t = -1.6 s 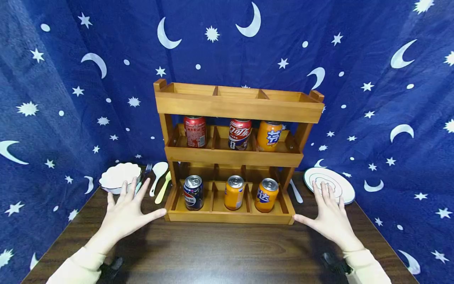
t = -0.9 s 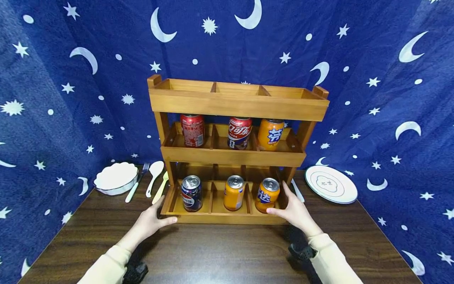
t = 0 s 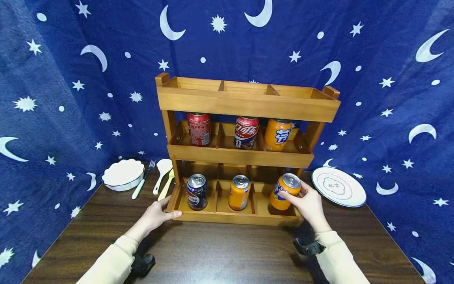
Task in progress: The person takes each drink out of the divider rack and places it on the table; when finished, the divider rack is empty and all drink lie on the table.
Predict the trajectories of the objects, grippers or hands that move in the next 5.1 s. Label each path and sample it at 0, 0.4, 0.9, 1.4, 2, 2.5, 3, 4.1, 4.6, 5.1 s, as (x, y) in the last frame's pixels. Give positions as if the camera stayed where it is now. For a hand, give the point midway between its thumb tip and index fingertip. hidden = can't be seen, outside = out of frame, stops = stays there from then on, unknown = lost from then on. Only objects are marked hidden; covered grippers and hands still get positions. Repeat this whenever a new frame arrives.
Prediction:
orange Fanta can: (285, 192) (316, 202) (321, 213) (320, 212) (318, 216) stops
orange Fanta can: (239, 192) (239, 192) (239, 192) (239, 192) (239, 192) (239, 192) (238, 193) (301, 206) (354, 224) (347, 220)
right hand: (287, 188) (320, 200) (325, 210) (327, 207) (304, 190) (249, 186) (235, 188) (306, 204) (359, 220) (354, 215)

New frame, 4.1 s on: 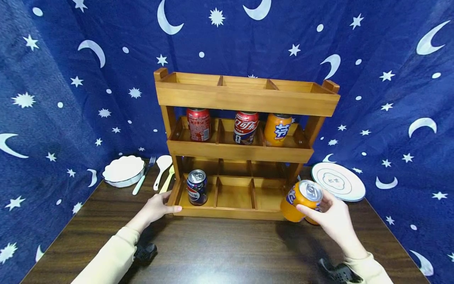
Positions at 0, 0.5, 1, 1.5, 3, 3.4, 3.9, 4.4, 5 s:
orange Fanta can: (301, 201) (353, 218) (347, 215) stops
dark blue Pepsi can: (197, 188) (197, 188) (197, 188) (197, 188) (197, 188) (197, 188) (197, 188) (200, 189) (232, 185)
right hand: (305, 198) (358, 214) (353, 210) (356, 209) (267, 186) (213, 182) (194, 182) (193, 186) (227, 182)

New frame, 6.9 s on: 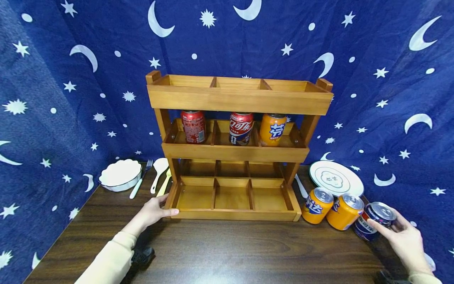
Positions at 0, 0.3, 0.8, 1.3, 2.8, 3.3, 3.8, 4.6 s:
orange Fanta can: (272, 129) (272, 129) (272, 129) (272, 129) (273, 130) (289, 131) (313, 146) (332, 229)
right hand: (380, 216) (377, 212) (386, 213) (366, 178) (273, 121) (294, 127) (323, 142) (344, 223)

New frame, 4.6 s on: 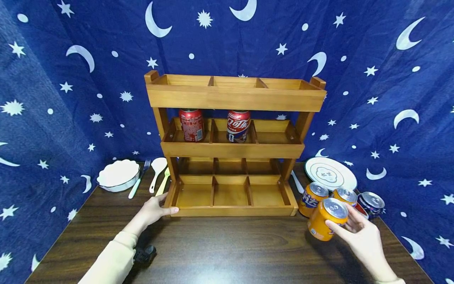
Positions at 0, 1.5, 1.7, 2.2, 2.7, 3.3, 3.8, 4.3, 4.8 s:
red and blue Coca-Cola can: (238, 126) (238, 126) (238, 126) (238, 126) (238, 128) (241, 128) (265, 129) (320, 157) (371, 205)
right hand: (338, 215) (336, 215) (327, 196) (266, 137) (233, 118) (238, 120) (269, 129) (328, 158) (381, 202)

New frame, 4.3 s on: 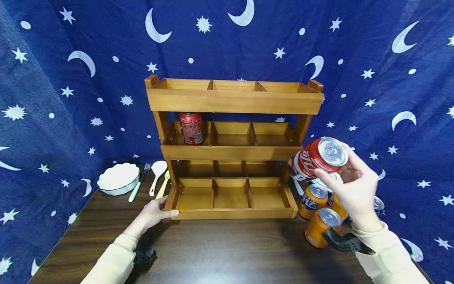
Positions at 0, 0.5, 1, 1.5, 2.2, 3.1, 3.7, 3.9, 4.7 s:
red and blue Coca-Cola can: (318, 159) (369, 206) (357, 232) (353, 233) stops
right hand: (326, 159) (379, 203) (367, 228) (364, 230) (375, 226) (264, 151) (207, 123) (197, 119) (184, 122)

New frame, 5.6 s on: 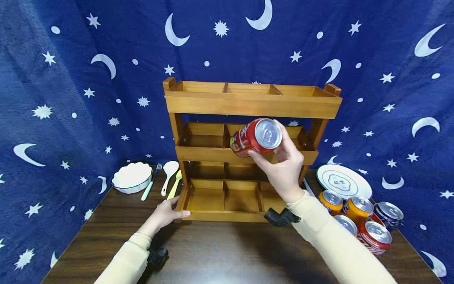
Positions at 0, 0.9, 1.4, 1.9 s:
red Coca-Cola can: (255, 137) (405, 209) (424, 237) (405, 249)
right hand: (260, 136) (416, 209) (437, 236) (416, 248)

